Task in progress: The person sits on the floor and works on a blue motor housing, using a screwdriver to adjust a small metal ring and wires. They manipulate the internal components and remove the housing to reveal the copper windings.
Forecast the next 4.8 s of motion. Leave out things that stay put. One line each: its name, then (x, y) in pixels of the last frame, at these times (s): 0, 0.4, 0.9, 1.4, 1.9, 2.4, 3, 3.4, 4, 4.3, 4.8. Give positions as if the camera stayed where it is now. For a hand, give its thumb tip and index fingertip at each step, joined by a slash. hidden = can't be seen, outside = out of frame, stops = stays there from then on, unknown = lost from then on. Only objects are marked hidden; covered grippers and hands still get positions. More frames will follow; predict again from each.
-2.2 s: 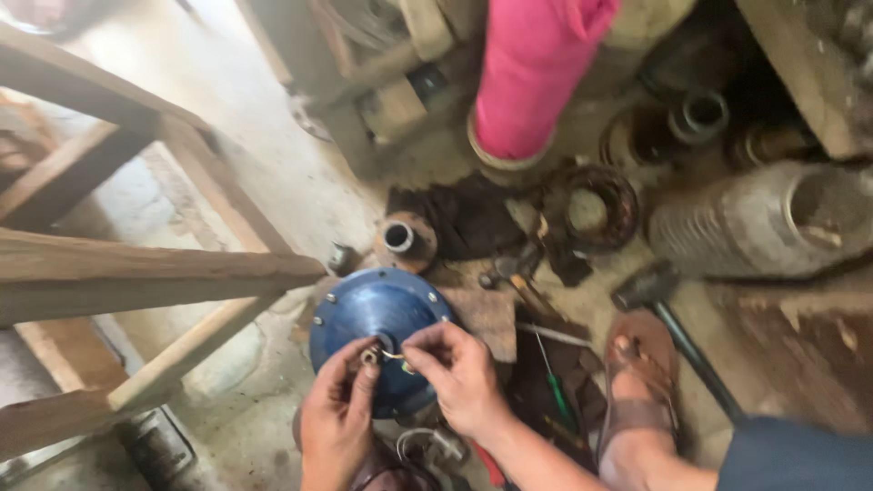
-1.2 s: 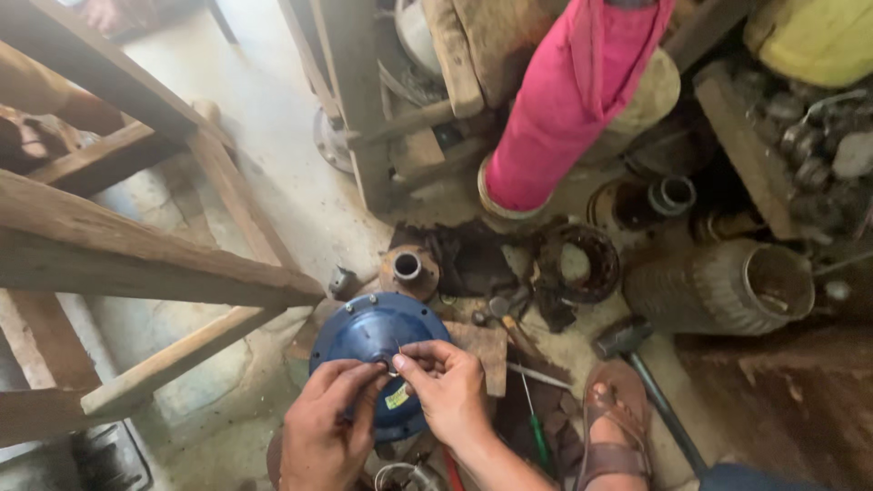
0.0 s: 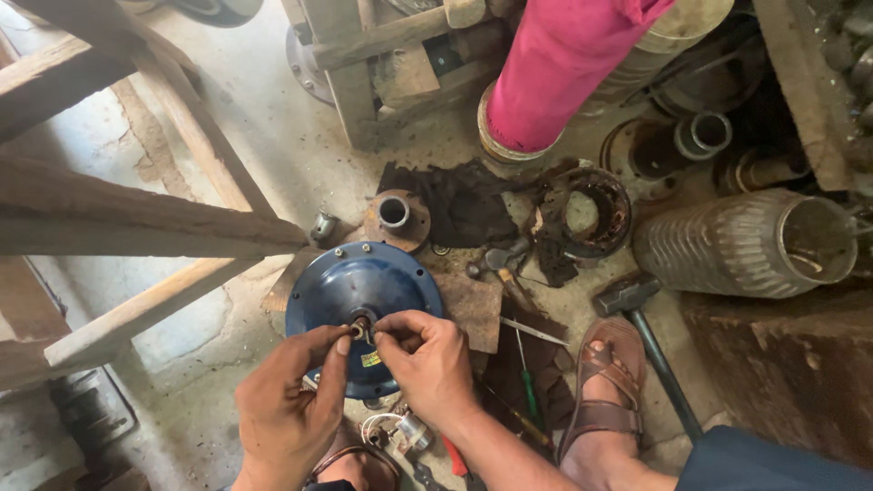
blue motor housing cover: (363, 311) (363, 310) (377, 293) (374, 292) (358, 314) stops
left hand: (343, 347)/(337, 333) (359, 345)/(345, 320) (381, 334)/(366, 322) (378, 323)/(357, 296) (349, 352)/(343, 327) (339, 355)/(338, 326) (340, 354)/(339, 326) stops
right hand: (380, 337)/(379, 334) (393, 330)/(395, 324) (400, 326)/(401, 319) (393, 319)/(394, 306) (366, 337)/(374, 339) (356, 342)/(374, 347) (364, 340)/(375, 339) (367, 339)/(378, 340) (367, 338)/(371, 333) (368, 333)/(367, 324) (368, 339)/(371, 325)

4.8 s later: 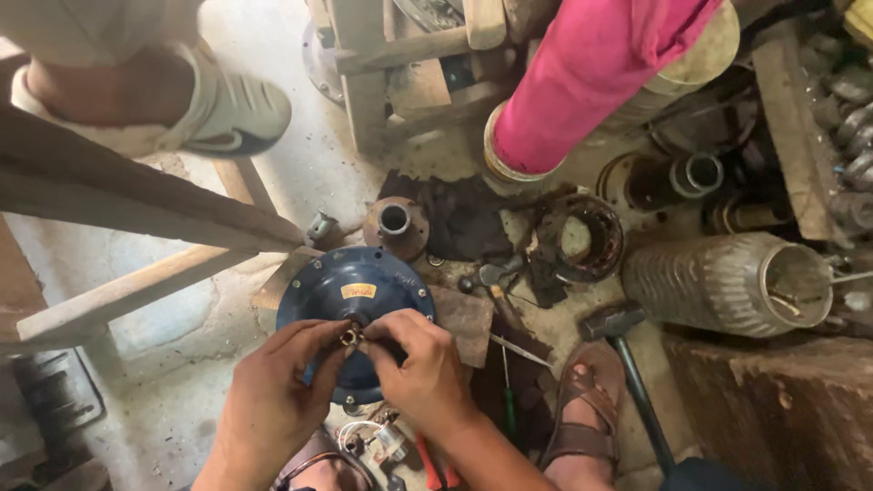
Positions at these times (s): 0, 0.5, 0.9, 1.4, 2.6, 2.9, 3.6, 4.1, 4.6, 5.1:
blue motor housing cover: (356, 316) (355, 313) (354, 313) (351, 315) (346, 315) (348, 310) (347, 311) (343, 318) (342, 318) (331, 324)
left hand: (342, 349)/(345, 324) (352, 352)/(353, 322) (350, 352)/(351, 320) (347, 352)/(346, 322) (341, 350)/(340, 322) (345, 345)/(343, 317) (347, 343)/(342, 316) (345, 359)/(331, 321) (354, 348)/(331, 331) (343, 353)/(320, 334)
right hand: (366, 343)/(371, 328) (371, 341)/(378, 333) (370, 336)/(373, 326) (370, 339)/(378, 336) (366, 336)/(370, 336) (375, 329)/(373, 326) (377, 323)/(372, 320) (373, 349)/(370, 321) (377, 368)/(371, 340) (363, 385)/(355, 357)

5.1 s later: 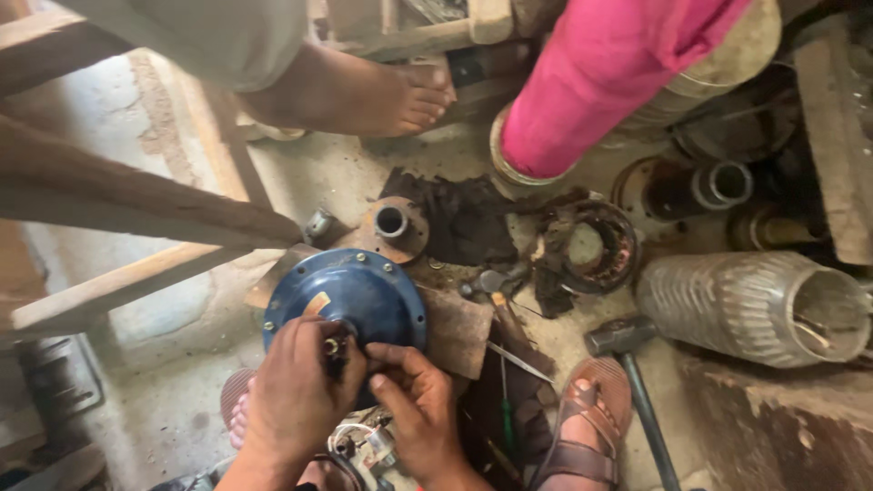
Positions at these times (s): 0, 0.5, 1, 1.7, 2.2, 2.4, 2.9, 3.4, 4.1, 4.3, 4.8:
blue motor housing cover: (345, 319) (339, 323) (339, 322) (333, 329) stops
metal tweezers: (520, 361) (520, 361) (520, 361) (492, 356) (505, 360) (541, 361) (344, 350) (383, 364) (378, 365) (377, 366) (378, 374)
left hand: (356, 349)/(333, 330) (344, 345)/(325, 333) (348, 351)/(329, 329) (342, 352)/(328, 322) (335, 354)/(320, 327) (334, 356)/(315, 331) (326, 358)/(313, 335) (325, 359)/(313, 335) (323, 358)/(312, 335) (322, 359)/(311, 336) (316, 352)/(312, 334)
right hand: (374, 382)/(368, 353) (354, 402)/(347, 374) (360, 404)/(355, 372) (505, 371)/(504, 346) (524, 391)/(520, 359) (539, 362)/(536, 340) (353, 357)/(345, 337) (356, 366)/(340, 340) stops

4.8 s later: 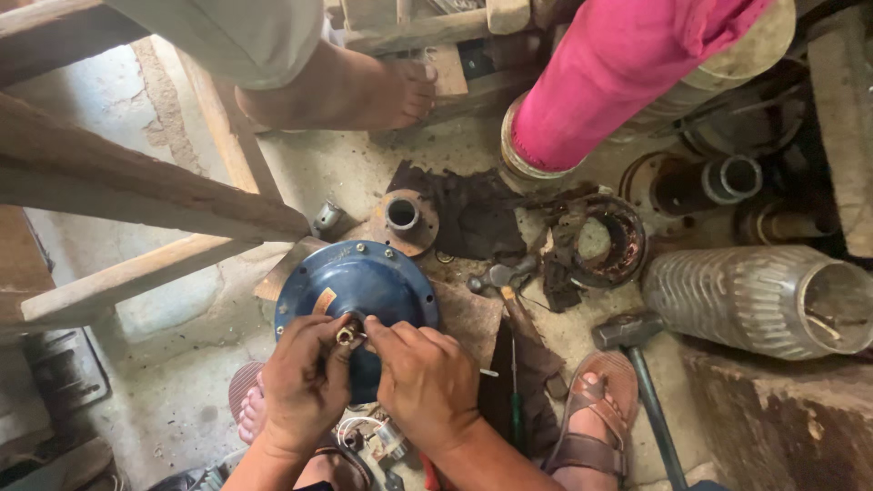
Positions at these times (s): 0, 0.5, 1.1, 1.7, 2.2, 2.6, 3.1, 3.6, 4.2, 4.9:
blue motor housing cover: (357, 315) (359, 318) (306, 307) stops
metal tweezers: (423, 353) (417, 320) hidden hidden hidden hidden hidden hidden hidden hidden
thin green-handled screwdriver: (516, 398) (514, 400) (512, 402) hidden hidden hidden (488, 349) (487, 341) (491, 255) (424, 243)
large green-handled screwdriver: hidden hidden (293, 378) (293, 378) (293, 378) (293, 378) (293, 378) (231, 363) (114, 396) (56, 394)
left hand: (344, 338)/(342, 320) (364, 339)/(362, 313) (123, 422)/(74, 303) outside/(137, 448) (92, 444)/(35, 341) (227, 367)/(202, 332) (281, 324)/(257, 330) (262, 324)/(264, 321) (216, 352)/(222, 343) (199, 344)/(209, 354)
right hand: (382, 348)/(370, 321) (426, 328)/(423, 309) (503, 340)/(507, 331) (380, 335)/(394, 309) (265, 241)/(291, 226) (473, 323)/(486, 318) (479, 389)/(504, 361) (489, 334)/(502, 311) (521, 261)/(513, 241) (466, 242)/(455, 223)

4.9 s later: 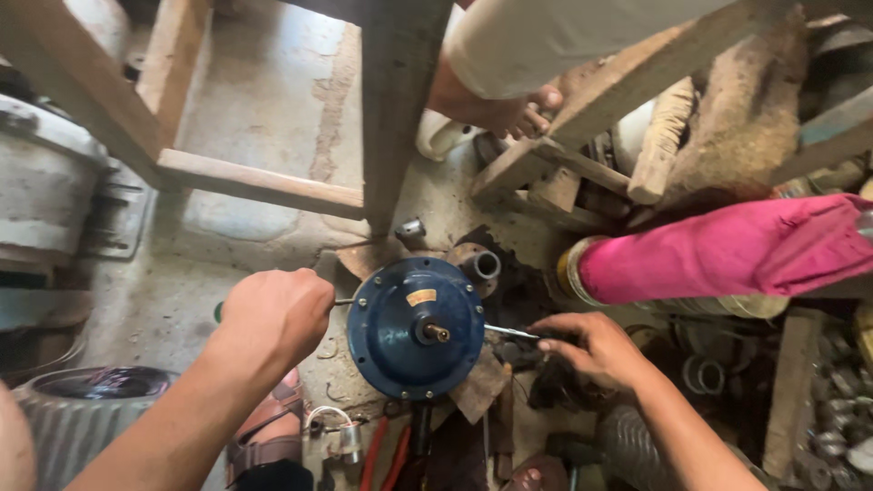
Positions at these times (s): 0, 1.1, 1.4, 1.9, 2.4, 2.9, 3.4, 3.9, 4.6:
blue motor housing cover: (416, 327) (416, 327) (419, 327) (415, 325) (414, 328) (411, 336) (611, 312) (543, 366) (519, 366)
motor body with copper windings: hidden hidden hidden hidden hidden hidden (412, 347) (401, 335) (385, 334)
thin green-handled screwdriver: (532, 337) (524, 338) (524, 332) (520, 421) (488, 448) stops
large green-handled screwdriver: (284, 307) (305, 309) (319, 300) (253, 307) (259, 334) stops
left hand: (310, 309)/(306, 320) (328, 322)/(329, 320) (335, 325)/(338, 316) (274, 295)/(271, 297) (359, 299)/(347, 298) (387, 283)/(358, 296) (445, 274)/(442, 244) (357, 327)/(337, 312) (363, 368)/(338, 335)
right hand: (540, 348)/(532, 328) (545, 354)/(530, 337) (529, 348)/(514, 334) (511, 421)/(528, 415) (476, 320)/(476, 315) (472, 334)/(467, 325) (684, 359)/(707, 346) (555, 418)/(562, 401) (507, 428)/(516, 417)

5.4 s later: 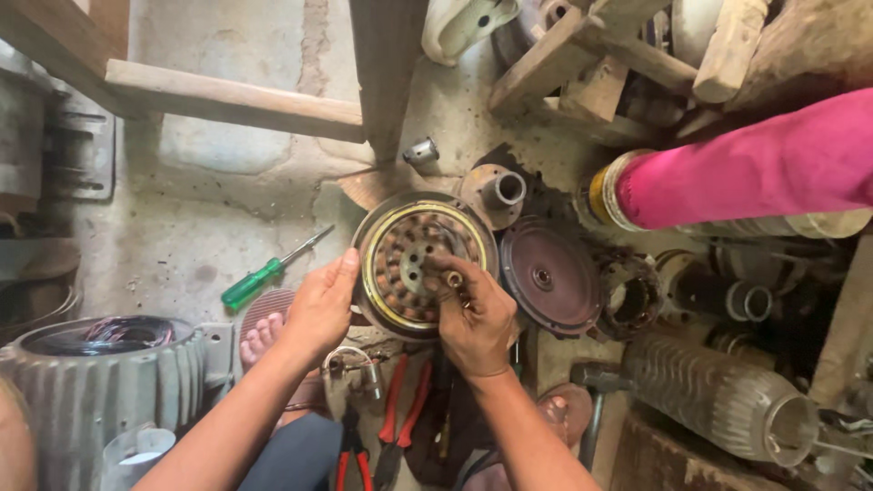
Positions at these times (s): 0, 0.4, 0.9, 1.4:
right hand: (437, 278)/(442, 256) (442, 283)/(484, 268) (427, 265)/(453, 243) (428, 265)/(442, 251)

